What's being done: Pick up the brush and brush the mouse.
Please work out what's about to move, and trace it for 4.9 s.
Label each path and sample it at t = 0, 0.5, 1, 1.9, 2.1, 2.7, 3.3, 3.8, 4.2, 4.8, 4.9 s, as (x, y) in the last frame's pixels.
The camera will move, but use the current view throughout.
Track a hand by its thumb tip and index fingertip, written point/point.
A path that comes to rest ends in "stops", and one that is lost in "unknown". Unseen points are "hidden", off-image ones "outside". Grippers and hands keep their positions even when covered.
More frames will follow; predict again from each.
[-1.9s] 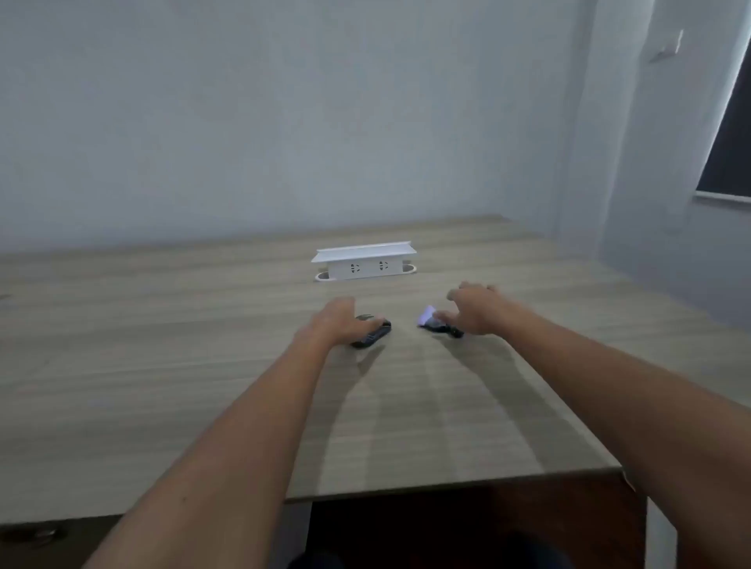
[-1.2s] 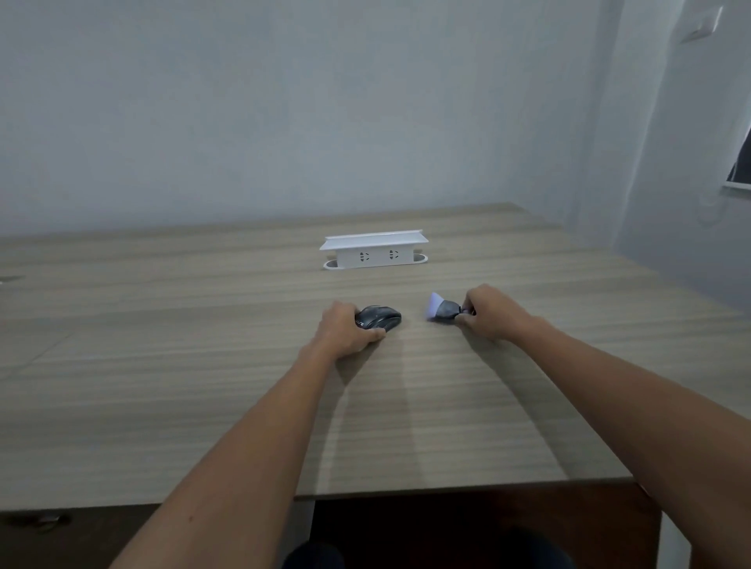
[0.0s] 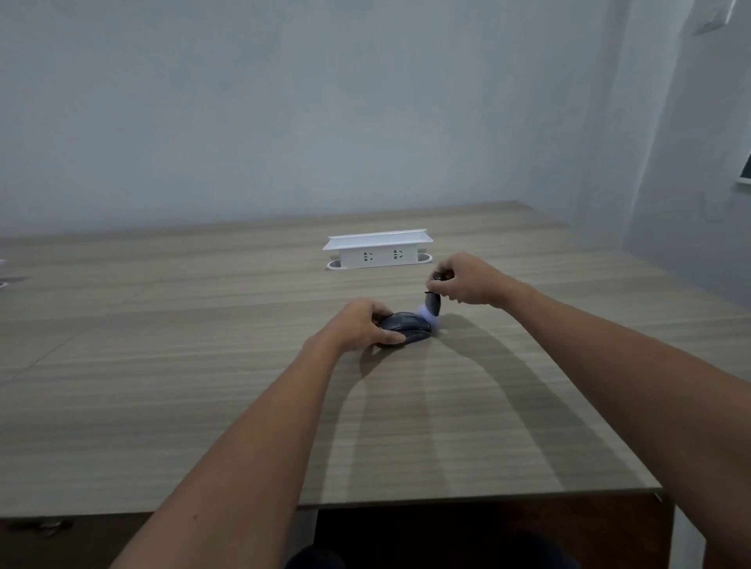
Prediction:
black brush with lilac bristles: (433, 302) (426, 300) (409, 297) (434, 307) (415, 297) (420, 298) (421, 300) (443, 309) (439, 304) (429, 296) (419, 294)
right hand: (431, 285)/(433, 293) (425, 282)/(431, 292) (410, 280)/(418, 290) (427, 290)/(438, 298) (415, 278)/(423, 289) (417, 281)/(423, 291) (423, 282)/(431, 296) (434, 292)/(441, 300) (434, 289)/(439, 297) (428, 280)/(432, 290) (421, 280)/(425, 289)

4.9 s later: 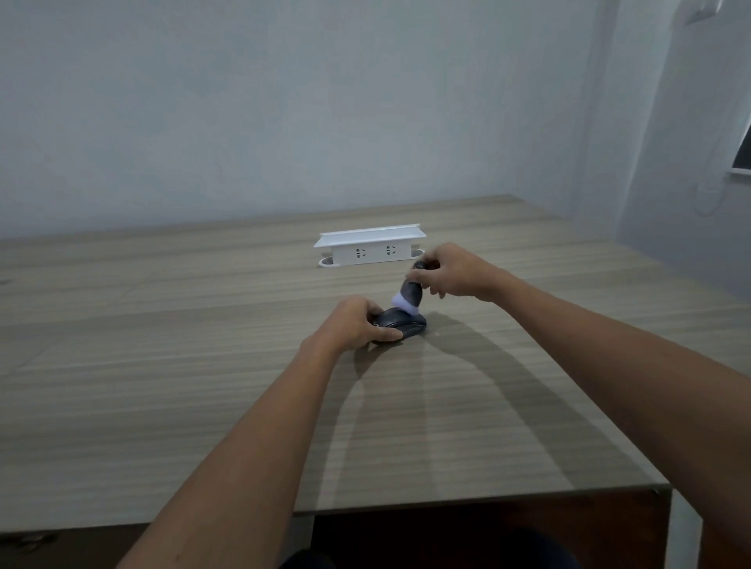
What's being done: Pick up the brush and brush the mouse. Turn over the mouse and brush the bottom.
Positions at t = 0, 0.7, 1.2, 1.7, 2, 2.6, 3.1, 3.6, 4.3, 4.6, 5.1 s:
black computer mouse: (399, 325) (401, 324) (401, 323) (396, 323) (395, 323) (397, 328) (402, 333) (404, 336) (416, 335) stops
black brush with lilac bristles: (412, 291) (423, 292) (432, 297) (423, 301) (425, 303) (433, 306) (427, 292) (452, 296) (421, 299) (425, 294) (443, 301)
left hand: (399, 333)/(388, 328) (401, 333)/(393, 324) (400, 332)/(393, 323) (399, 331)/(391, 323) (400, 331)/(389, 326) (406, 319)/(378, 339) (368, 324)/(366, 317) (387, 354)/(416, 315) (411, 347)/(407, 325) (419, 350)/(406, 332) (421, 351)/(402, 336)
right hand: (414, 276)/(418, 286) (417, 275)/(425, 286) (423, 281)/(431, 291) (423, 285)/(429, 294) (426, 289)/(431, 298) (434, 289)/(436, 302) (426, 277)/(428, 286) (450, 278)/(452, 287) (420, 279)/(424, 288) (425, 277)/(430, 286) (433, 283)/(436, 292)

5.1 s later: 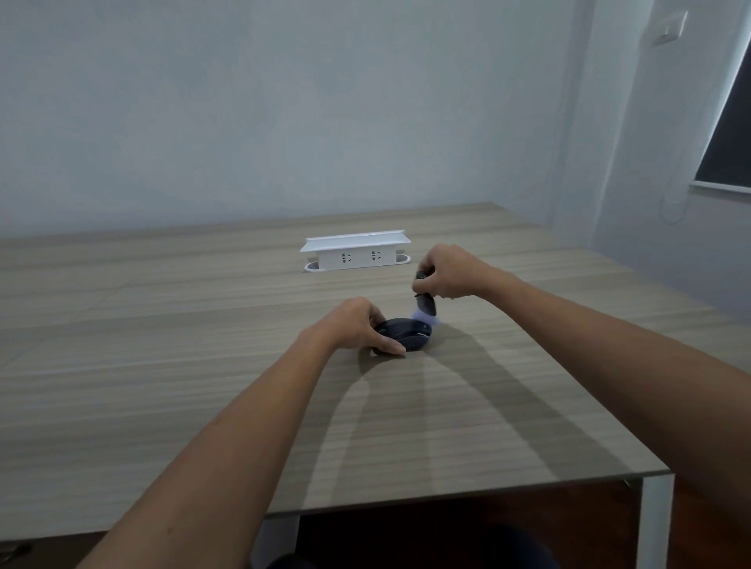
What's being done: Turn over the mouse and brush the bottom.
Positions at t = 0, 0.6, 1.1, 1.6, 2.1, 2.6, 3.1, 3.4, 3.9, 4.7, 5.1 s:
black brush with lilac bristles: (426, 303) (437, 307) (409, 310) (422, 304) (418, 294) (432, 304) (430, 305) (432, 311) (420, 328) (421, 331) (408, 342)
left hand: (405, 351)/(387, 337) (406, 347)/(386, 341) (405, 345)/(380, 340) (406, 344)/(382, 339) (404, 346)/(382, 337) (410, 339)/(378, 340) (390, 322)/(396, 312) stops
right hand: (416, 286)/(419, 294) (430, 293)/(432, 300) (413, 298)/(416, 304) (427, 291)/(427, 299) (410, 282)/(416, 286) (430, 292)/(432, 300) (434, 297)/(436, 297) (436, 306)/(442, 304) (431, 333)/(438, 327) (427, 340)/(431, 333) (414, 353)/(419, 345)

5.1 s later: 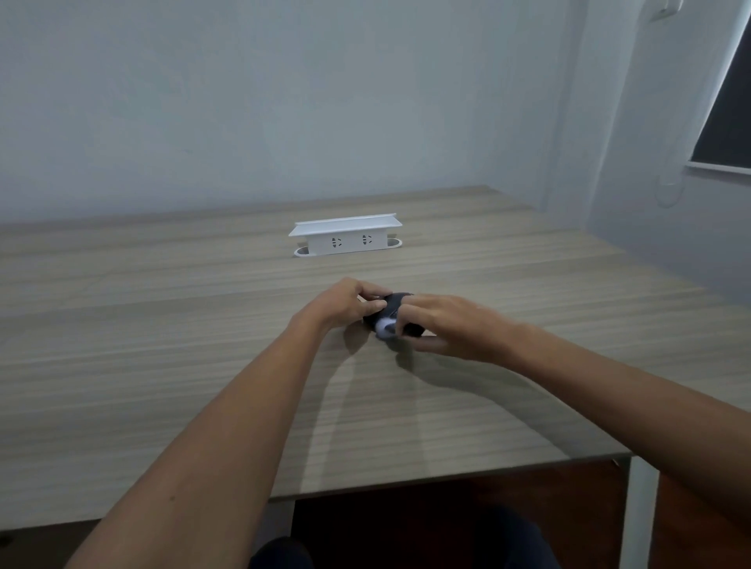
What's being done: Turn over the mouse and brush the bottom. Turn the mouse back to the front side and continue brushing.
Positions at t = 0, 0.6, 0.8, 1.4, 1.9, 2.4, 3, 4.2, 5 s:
black computer mouse: (388, 311) (387, 310) (389, 313) (388, 313) (387, 312) (386, 311) (386, 311) (393, 311) (402, 319)
black brush with lilac bristles: (398, 328) (400, 322) (426, 300) (411, 305) (415, 302) (402, 312) (399, 311) (436, 285) (438, 288)
left hand: (382, 305)/(389, 295) (382, 305)/(389, 295) (381, 304)/(387, 294) (381, 304)/(387, 293) (381, 305)/(387, 294) (382, 305)/(387, 294) (382, 305)/(389, 294) (392, 303)/(392, 291) (376, 314)/(415, 305)
right hand: (404, 340)/(410, 332) (407, 329)/(408, 321) (424, 301)/(430, 295) (417, 305)/(417, 299) (412, 304)/(415, 299) (406, 316)/(405, 310) (402, 316)/(402, 310) (437, 283)/(439, 284) (439, 279)/(441, 281)

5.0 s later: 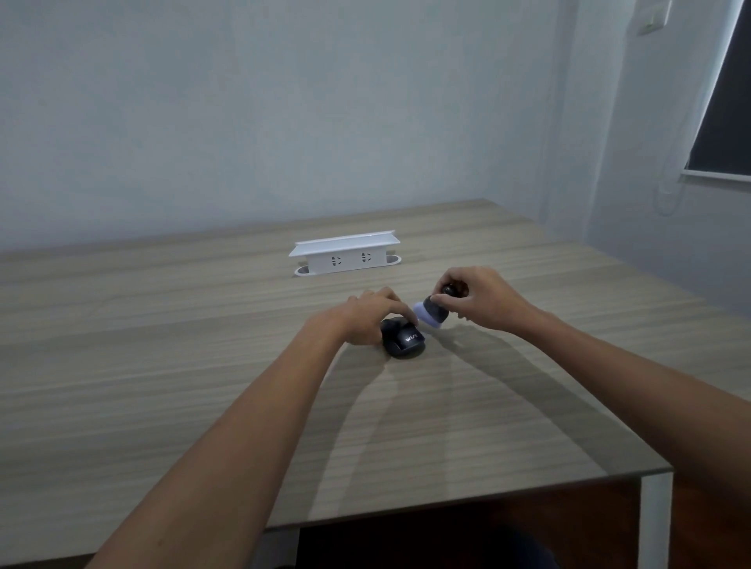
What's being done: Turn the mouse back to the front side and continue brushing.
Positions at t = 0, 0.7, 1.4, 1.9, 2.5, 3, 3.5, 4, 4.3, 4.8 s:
black computer mouse: (401, 338) (387, 337) (381, 336) stops
black brush with lilac bristles: (437, 306) (421, 323) (418, 328) (406, 340) (399, 334) (407, 314) (403, 317) (397, 328) (400, 332) (423, 319)
left hand: (376, 334)/(414, 323) (383, 320)/(375, 328) (379, 324)/(380, 317) (378, 325)/(381, 319) stops
right hand: (437, 297)/(439, 299) (421, 307)/(424, 313) (421, 321)/(421, 319) (407, 340)/(406, 335) (402, 333)/(401, 331) (406, 310)/(407, 307) (402, 313)/(402, 312) (397, 323)/(398, 323) (405, 328)/(405, 326) (421, 317)/(422, 316)

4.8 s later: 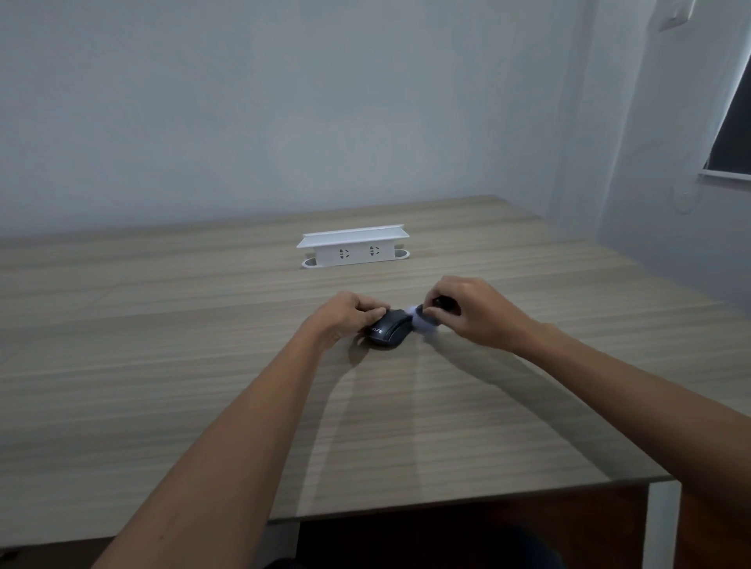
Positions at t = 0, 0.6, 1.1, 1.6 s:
left hand: (381, 315)/(386, 311) (380, 314)/(383, 310) (377, 311)/(383, 308) (350, 317)/(348, 304)
right hand: (430, 312)/(431, 311) (427, 307)/(430, 306) (440, 309)/(447, 303) (434, 313)/(432, 310)

